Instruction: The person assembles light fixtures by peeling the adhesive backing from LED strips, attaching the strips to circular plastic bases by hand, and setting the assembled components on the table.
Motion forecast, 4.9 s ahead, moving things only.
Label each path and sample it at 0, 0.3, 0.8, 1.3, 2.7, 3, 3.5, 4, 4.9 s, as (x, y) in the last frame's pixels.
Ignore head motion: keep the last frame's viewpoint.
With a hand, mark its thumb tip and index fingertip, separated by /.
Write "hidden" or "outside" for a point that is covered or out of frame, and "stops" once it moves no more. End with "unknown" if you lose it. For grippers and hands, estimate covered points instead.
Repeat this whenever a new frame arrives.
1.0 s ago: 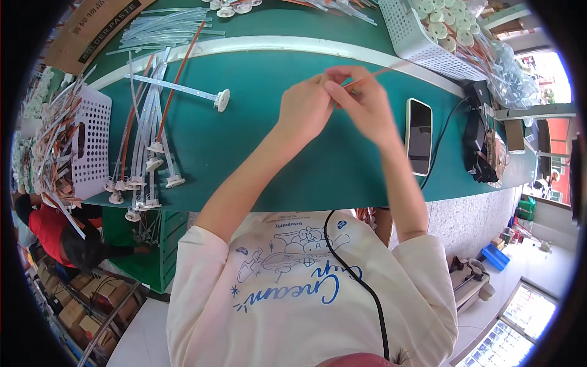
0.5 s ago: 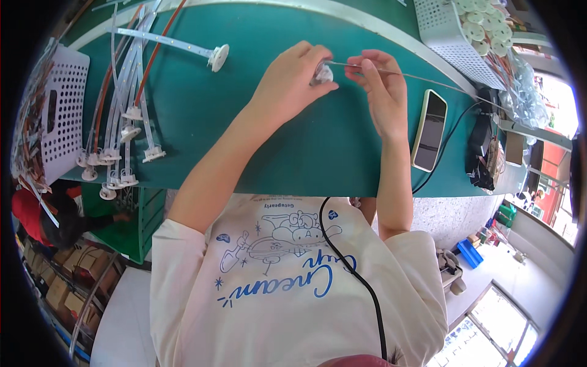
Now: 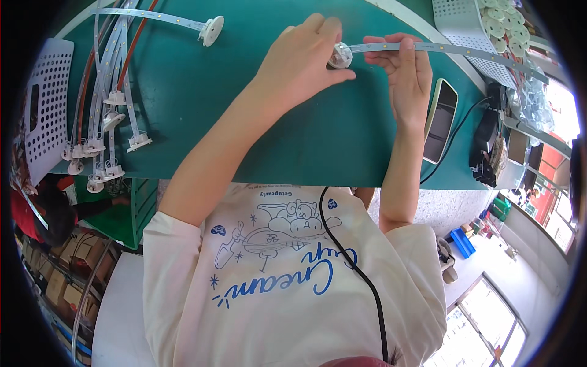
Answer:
LED strip with round white base: (429, 47) (437, 46) (435, 40) (434, 40) (439, 38) (441, 28) outside outside outside
left hand: (340, 69)/(337, 39) (341, 68)/(338, 43) (342, 62)/(341, 47) (347, 62)/(341, 48) (347, 63)/(341, 50) (347, 58)/(344, 44) (179, 56)/(171, 33) (130, 79)/(107, 58) (359, 78)/(364, 55)
right hand: (407, 40)/(386, 35) (377, 46)/(384, 37) (370, 48)/(374, 39) (365, 47)/(372, 40) (364, 48)/(372, 42) (366, 44)/(371, 39) outside outside (406, 52)/(395, 48)

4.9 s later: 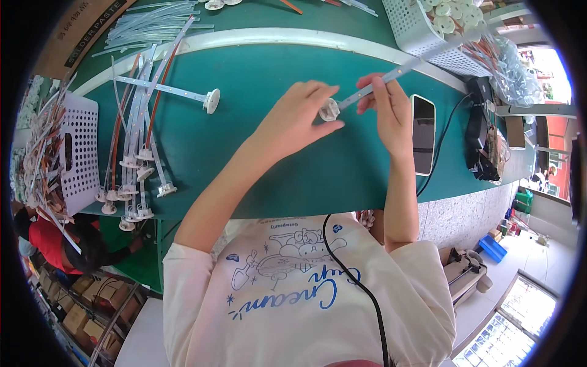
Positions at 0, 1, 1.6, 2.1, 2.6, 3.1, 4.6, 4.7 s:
LED strip with round white base: (393, 74) (386, 93) (366, 91) (360, 93) (348, 96) (337, 103) (308, 83) (307, 87)
left hand: (335, 117)/(335, 96) (331, 124)/(337, 105) (332, 115)/(331, 97) (329, 110)/(331, 82) (332, 108)/(330, 81) (332, 107)/(330, 81) (343, 97)/(339, 85) (342, 95)/(338, 85)
right hand: (368, 83)/(359, 82) (356, 97)/(354, 92) (363, 90)/(361, 82) (359, 91)/(359, 83) (355, 86)/(357, 78) (346, 87)/(347, 82) (348, 86)/(356, 81) (347, 87)/(356, 82)

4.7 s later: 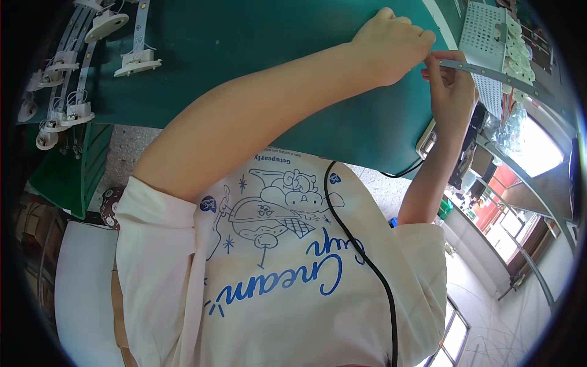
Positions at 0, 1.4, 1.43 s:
right hand: (427, 55)/(432, 56) (494, 9)/(494, 2) (512, 32)/(512, 24)

